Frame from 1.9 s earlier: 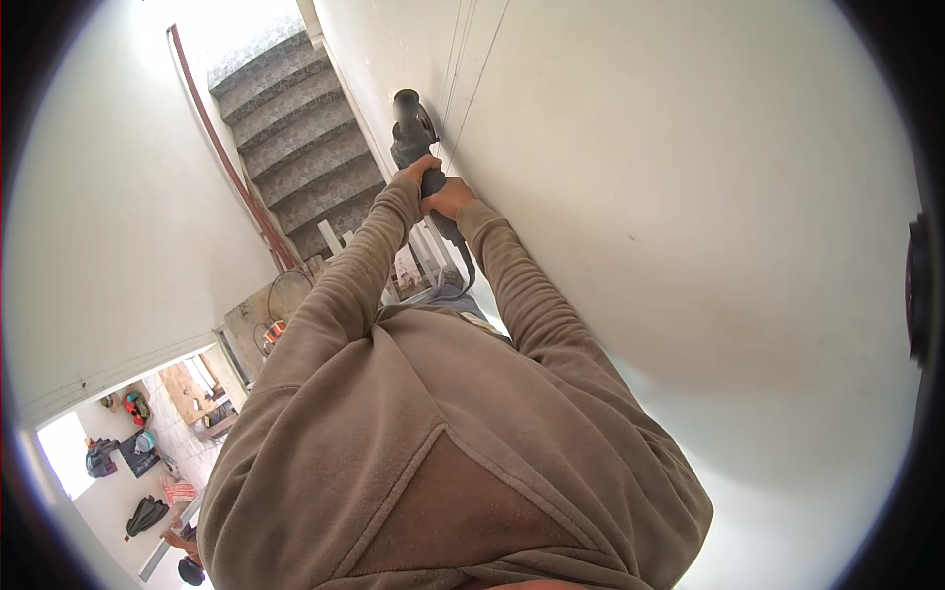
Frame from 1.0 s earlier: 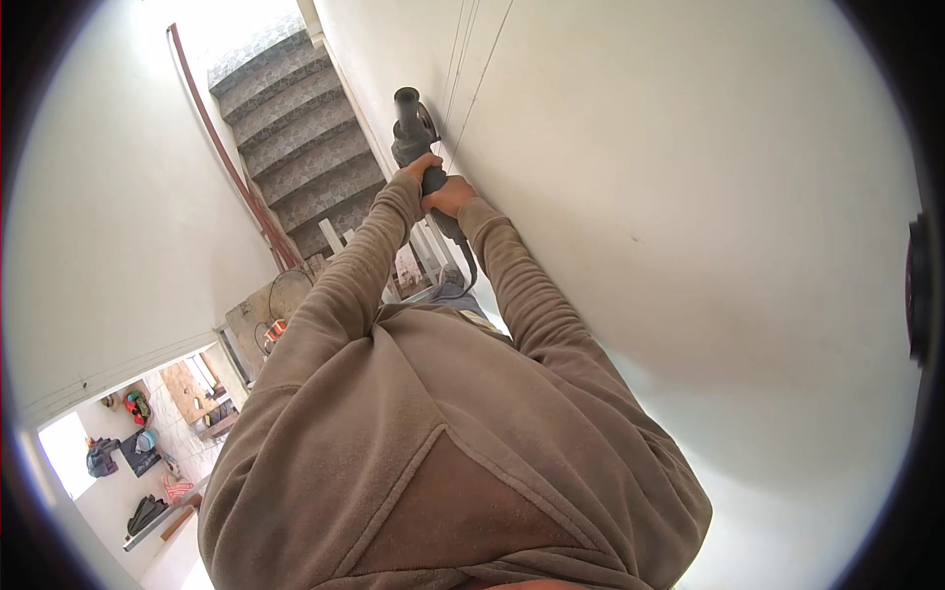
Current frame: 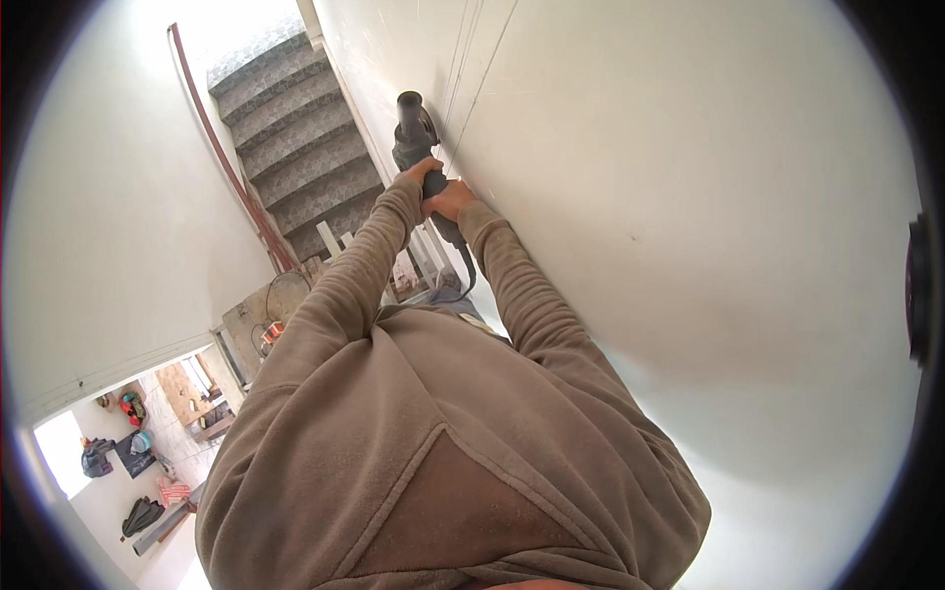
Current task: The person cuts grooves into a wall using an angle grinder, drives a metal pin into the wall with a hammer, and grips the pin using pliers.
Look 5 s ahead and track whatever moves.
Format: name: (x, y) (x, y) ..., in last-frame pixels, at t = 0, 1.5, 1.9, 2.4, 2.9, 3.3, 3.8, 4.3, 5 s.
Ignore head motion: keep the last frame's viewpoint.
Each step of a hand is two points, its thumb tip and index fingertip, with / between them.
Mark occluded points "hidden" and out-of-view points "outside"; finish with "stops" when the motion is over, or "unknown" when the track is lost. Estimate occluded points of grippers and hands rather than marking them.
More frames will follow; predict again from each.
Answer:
dark blue angle grinder: (419, 156) (309, 210) (246, 294) (219, 345) (168, 346) (166, 381) (158, 406) (189, 494) (230, 527)
left hand: (436, 165)/(436, 171) (331, 208)/(333, 199) (257, 292)/(251, 275) (231, 335)/(231, 333) (186, 363)/(176, 350) (176, 373)/(173, 370) (164, 381)/(172, 369) (194, 485)/(194, 476) (227, 513)/(232, 507)
right hand: (426, 216)/(438, 202) (340, 245)/(340, 215) (306, 315)/(299, 303) (272, 364)/(260, 339) (204, 399)/(193, 365) (198, 409)/(183, 368) (199, 417)/(177, 384) (274, 320)/(272, 318) (176, 362)/(166, 372)

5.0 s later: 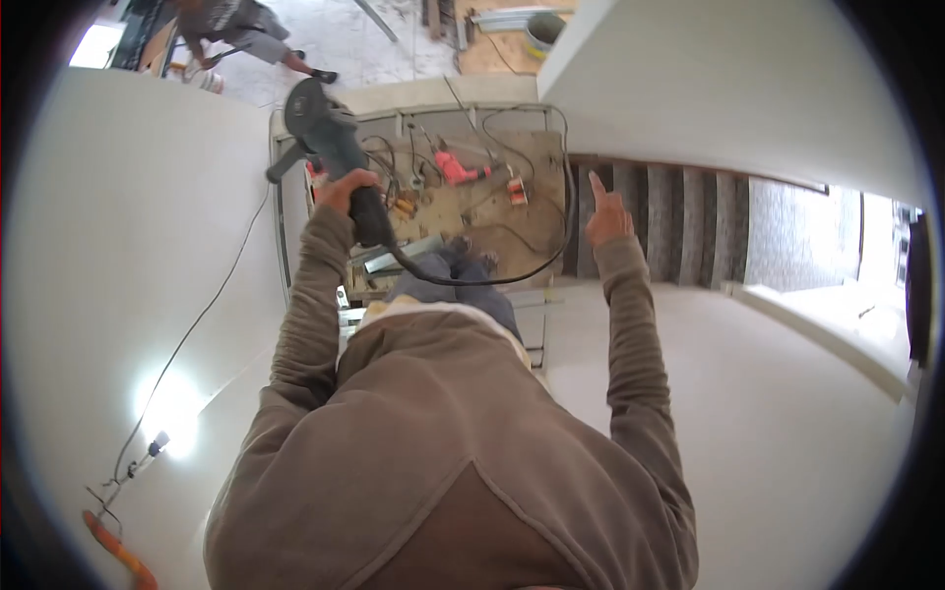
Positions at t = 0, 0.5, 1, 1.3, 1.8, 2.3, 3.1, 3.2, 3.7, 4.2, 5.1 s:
dark blue angle grinder: (338, 152) (428, 136) (509, 197) (534, 217) (549, 218) (561, 231) (526, 109) (514, 97) (458, 58) (442, 58) hidden
red electric drill: (453, 168) (453, 168) (453, 168) (453, 168) (452, 170) (447, 172) (413, 216) (422, 221) (406, 210) (414, 218) (400, 190)
left hand: (367, 172)/(372, 177) (447, 156)/(437, 156) (520, 221)/(498, 214) (481, 230)/(485, 233) (450, 170)/(440, 170) (452, 164)/(428, 169) (414, 208)/(388, 216) (424, 211)/(397, 218) (409, 201)/(385, 210) (415, 208)/(392, 216) (409, 183)/(382, 182)
right hand: (598, 209)/(595, 176) (421, 190)/(426, 189) (479, 252)/(492, 238) (503, 246)/(512, 242) (508, 224)/(514, 222) (523, 231)/(530, 228) (490, 121)/(493, 125) (480, 109)/(483, 113) (426, 80)/(433, 82) (414, 84)/(421, 79) (495, 261)/(500, 258)

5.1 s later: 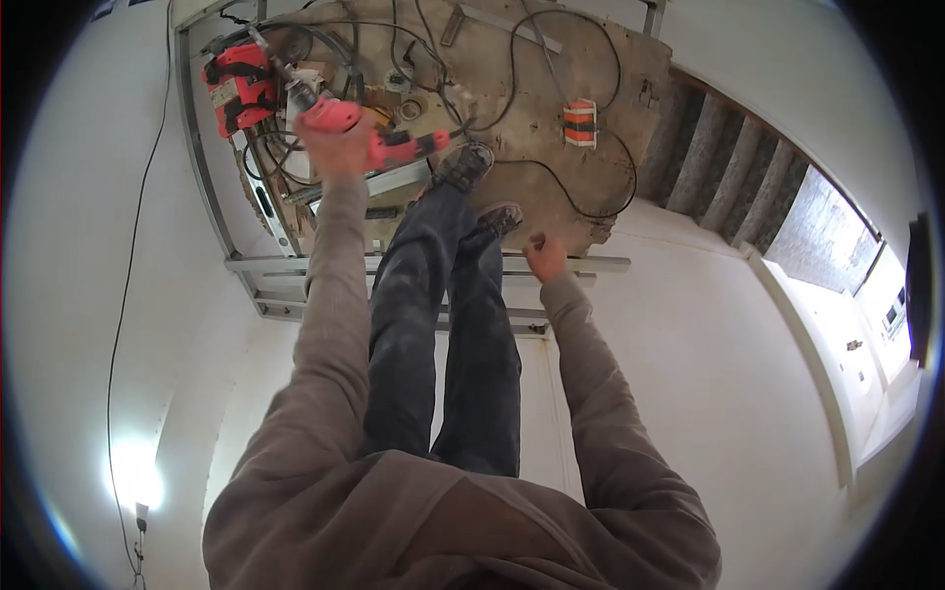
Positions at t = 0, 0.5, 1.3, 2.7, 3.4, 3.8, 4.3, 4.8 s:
red electric drill: (350, 127) (499, 150) (535, 222) (548, 209) (548, 209) (548, 209) hidden hidden
black-handled claw hammer: (326, 187) (326, 187) (326, 187) (283, 289) (466, 60) (610, 457) (544, 508) (562, 518)
left hand: (370, 110)/(310, 108) (511, 148)/(484, 113) (400, 182)/(398, 178) (276, 359)/(278, 363) (364, 228)/(352, 229) (583, 538)/(586, 544) (550, 576)/(547, 565) (630, 527)/(630, 515)
right hand: (525, 247)/(533, 238) (533, 286)/(539, 280) (543, 195)/(544, 204) (536, 448)/(531, 445) (454, 469)/(446, 457) (529, 522)/(524, 505) (559, 524)/(551, 526) (575, 530)/(567, 533)

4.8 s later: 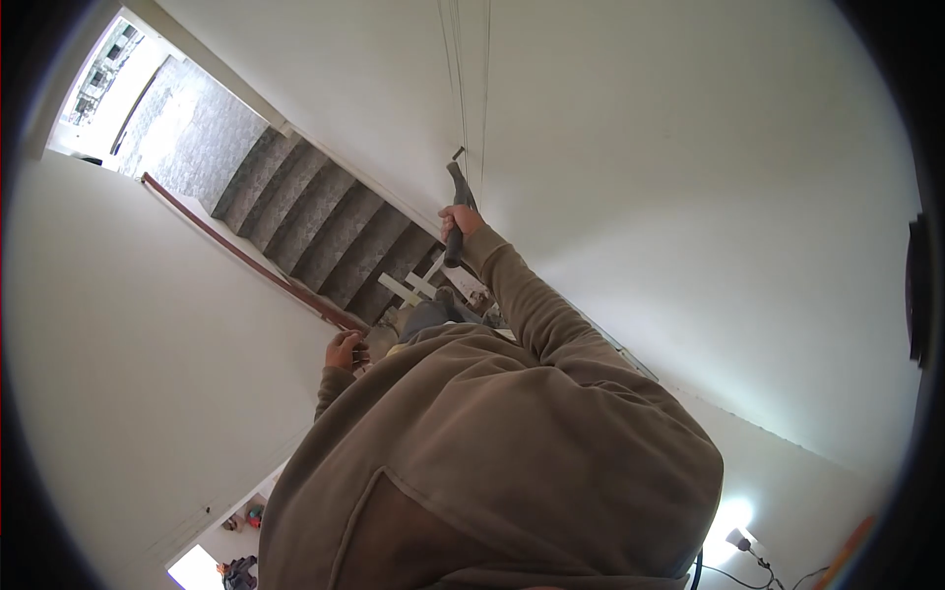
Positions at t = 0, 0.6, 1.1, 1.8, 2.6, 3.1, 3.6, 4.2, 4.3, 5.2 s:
black-handled claw hammer: (459, 211) (471, 213) (475, 219) (462, 220) (464, 188) (452, 176) (483, 180) outside hidden hidden
left hand: (354, 334)/(357, 332) (340, 274)/(343, 273) (367, 256)/(371, 256) (378, 259)/(384, 259) (352, 276)/(355, 275) unknown
right hand: (440, 207)/(451, 209) (453, 217)/(463, 221) (461, 213)/(461, 219) (449, 216)/(451, 223) (464, 215)/(475, 200) (453, 204)/(460, 195) (463, 193)/(471, 189) outside outside unknown

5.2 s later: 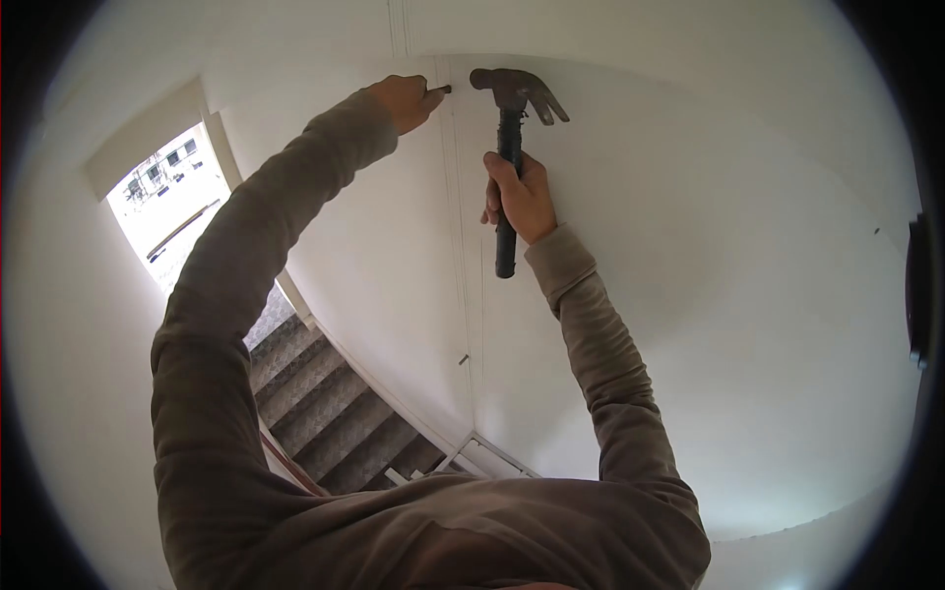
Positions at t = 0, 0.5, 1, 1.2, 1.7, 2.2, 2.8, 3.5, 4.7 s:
black-handled claw hammer: (509, 155) (503, 162) (486, 145) (474, 155) (494, 139) (492, 155) (493, 155) (482, 152) (490, 152)
left hand: (432, 93)/(412, 104) (435, 86)/(419, 93) (349, 102)/(349, 115) (341, 101)/(343, 116) (443, 93)/(420, 100) (433, 92)/(413, 100) (438, 91)/(421, 96) (368, 104)/(368, 119) (432, 89)/(417, 98)
right hand: (488, 155)/(489, 176) (486, 158)/(483, 178) (472, 144)/(471, 167) (458, 155)/(459, 177) (474, 141)/(478, 159) (473, 161)/(477, 174) (473, 159)/(474, 168) (461, 156)/(468, 177) (468, 155)/(466, 167)

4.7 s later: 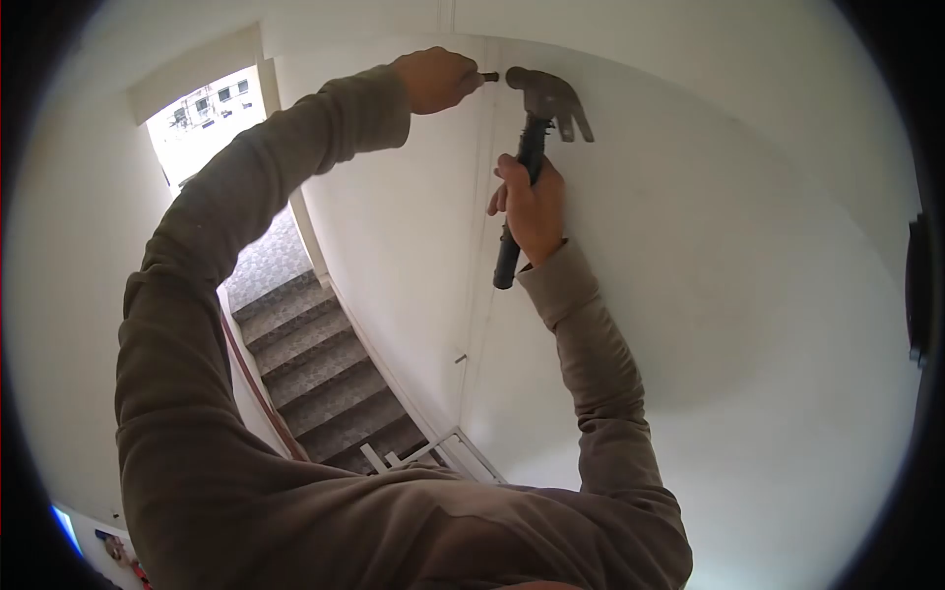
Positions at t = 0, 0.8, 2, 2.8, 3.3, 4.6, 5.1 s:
black-handled claw hammer: (529, 159) (529, 164) (525, 159) (531, 171) (531, 170) (421, 328) (428, 554)
left hand: (481, 78)/(464, 83) (480, 82)/(461, 89) (404, 69)/(403, 85) (489, 85)/(466, 84) (492, 85)/(470, 87) (344, 562)/(350, 563) (381, 558)/(379, 559)
right hand: (503, 158)/(500, 170) (504, 161)/(502, 173) (491, 155)/(491, 174) (506, 173)/(505, 185) (508, 169)/(506, 183) (417, 351)/(423, 347) (442, 559)/(443, 552)

